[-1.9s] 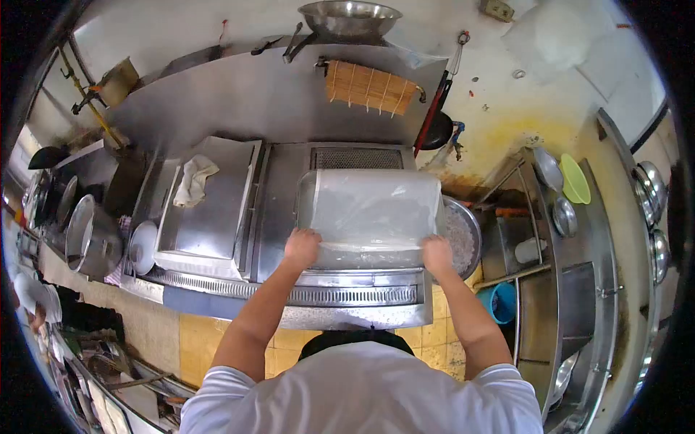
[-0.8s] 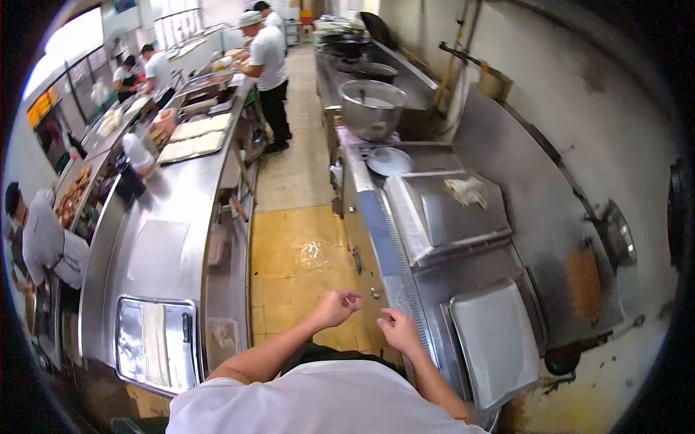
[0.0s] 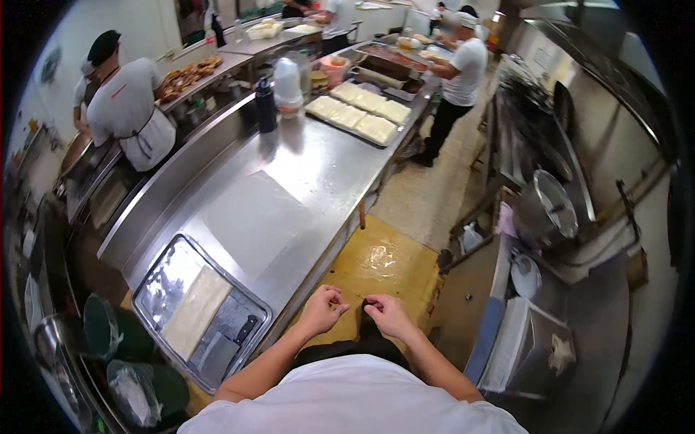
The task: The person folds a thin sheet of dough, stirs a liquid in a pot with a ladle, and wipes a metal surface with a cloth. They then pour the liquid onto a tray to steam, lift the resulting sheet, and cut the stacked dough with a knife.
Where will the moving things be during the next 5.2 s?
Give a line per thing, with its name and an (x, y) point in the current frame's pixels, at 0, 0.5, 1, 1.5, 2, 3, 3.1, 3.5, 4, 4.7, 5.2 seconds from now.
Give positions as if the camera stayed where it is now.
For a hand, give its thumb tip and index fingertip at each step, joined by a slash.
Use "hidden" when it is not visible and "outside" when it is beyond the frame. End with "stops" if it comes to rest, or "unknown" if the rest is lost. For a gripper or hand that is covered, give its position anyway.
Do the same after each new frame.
thin cream-colored dough sheet: (255, 217) (255, 217) (255, 217) (261, 227) (261, 228) (259, 226) (260, 227) (262, 228) (257, 225) (262, 228) (263, 229)
left hand: (348, 308)/(340, 304) (322, 238)/(317, 240) (223, 218)/(219, 221) (207, 211)/(200, 214) (212, 212)/(207, 215) (211, 212)/(207, 215) (211, 212)/(208, 213) (211, 216)/(207, 217) (207, 205)/(204, 209) (205, 209)/(202, 212) (211, 210)/(207, 210)
right hand: (368, 308)/(369, 298) (341, 222)/(343, 222) (275, 200)/(274, 198) (246, 194)/(247, 192) (259, 190)/(261, 189) (250, 184)/(251, 183) (244, 184)/(245, 182) (241, 188)/(242, 187) (216, 186)/(215, 184) (251, 175)/(247, 174) (258, 171)/(257, 171)

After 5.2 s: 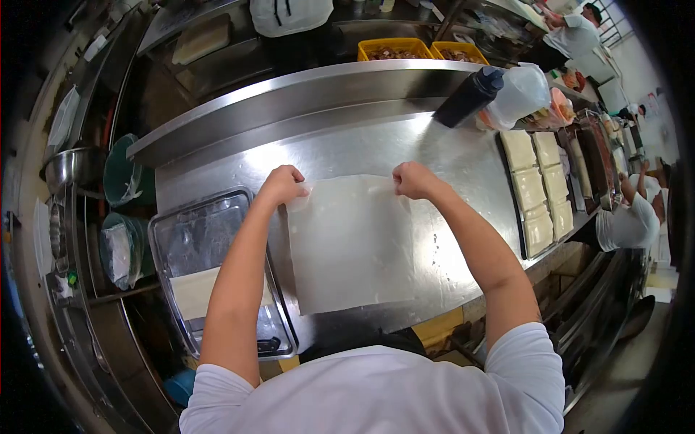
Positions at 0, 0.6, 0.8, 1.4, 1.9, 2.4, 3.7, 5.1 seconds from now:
thin cream-colored dough sheet: (352, 243) (354, 263) (354, 271) (348, 263) (353, 264) (340, 266) (356, 293) (358, 317)
left hand: (305, 193)/(300, 183) (294, 224)/(292, 218) (292, 272)/(295, 270) (288, 273)/(286, 267) (293, 236)/(291, 230) (302, 243)/(296, 237) (294, 286)/(289, 277) (310, 313)/(304, 306)
right hand: (400, 189)/(399, 186) (420, 220)/(419, 217) (421, 263)/(415, 259) (390, 247)/(409, 224) (290, 264)/(301, 235) (360, 233)/(371, 214) (426, 270)/(424, 268) (313, 315)/(314, 306)

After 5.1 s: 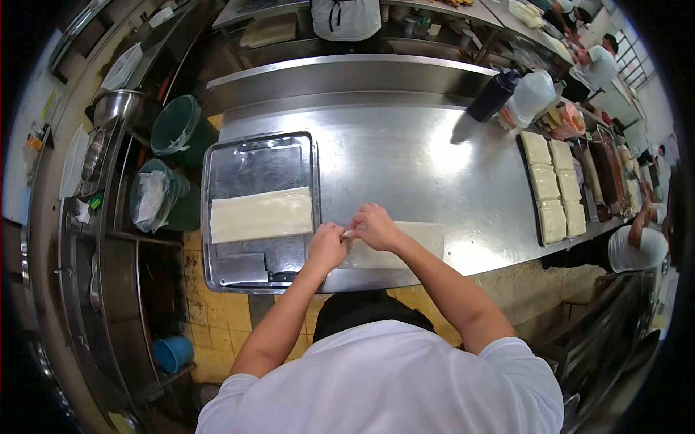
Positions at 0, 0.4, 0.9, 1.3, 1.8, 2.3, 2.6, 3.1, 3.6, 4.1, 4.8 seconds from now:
thin cream-colored dough sheet: (393, 246) (391, 244) (450, 262) (460, 236) (288, 243) (253, 215) stops
black-handled cleaver: (250, 270) (250, 270) (250, 270) (250, 270) (250, 270) (250, 270) (250, 270) (250, 270) (250, 270) (255, 270) (242, 223)
left hand: (348, 239)/(343, 232) (347, 231)/(341, 236) (453, 227)/(438, 228) (527, 228)/(509, 226) (224, 219)/(225, 223) (203, 203)/(206, 207) (204, 202)/(208, 205) (211, 217)/(203, 212) (213, 242)/(212, 234) (224, 258)/(222, 251) (179, 213)/(180, 207)
right hand: (353, 234)/(355, 228) (404, 256)/(404, 250) (453, 277)/(456, 270) (468, 256)/(457, 243) (339, 239)/(333, 236) (286, 200)/(283, 196) (289, 198)/(287, 195) (292, 203)/(296, 196) (281, 236)/(287, 228) (282, 281)/(277, 270) (248, 246)/(251, 255)

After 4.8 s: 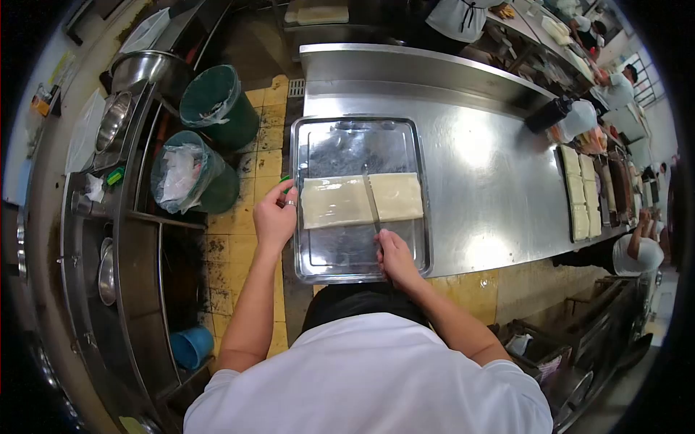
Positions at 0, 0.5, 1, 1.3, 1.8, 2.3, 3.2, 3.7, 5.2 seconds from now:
black-handled cleaver: (372, 206) (368, 205) (369, 204) (367, 203) (368, 205) (368, 202) (369, 206) (366, 190) (369, 243)
left hand: (294, 191)/(291, 183) (290, 182)/(288, 174) (298, 177)/(297, 170) (300, 170)/(297, 164) (346, 167)/(341, 160) (328, 121)/(326, 125) (371, 174)/(369, 166) (358, 150)/(351, 141) (362, 228)/(364, 222)
right hand: (382, 232)/(375, 242) (375, 229)/(366, 239) (374, 230)/(366, 239) (374, 230)/(365, 241) (373, 232)/(365, 245) (372, 231)/(365, 237) (372, 233)/(366, 240) (372, 209)/(366, 222) (385, 194)/(387, 187)

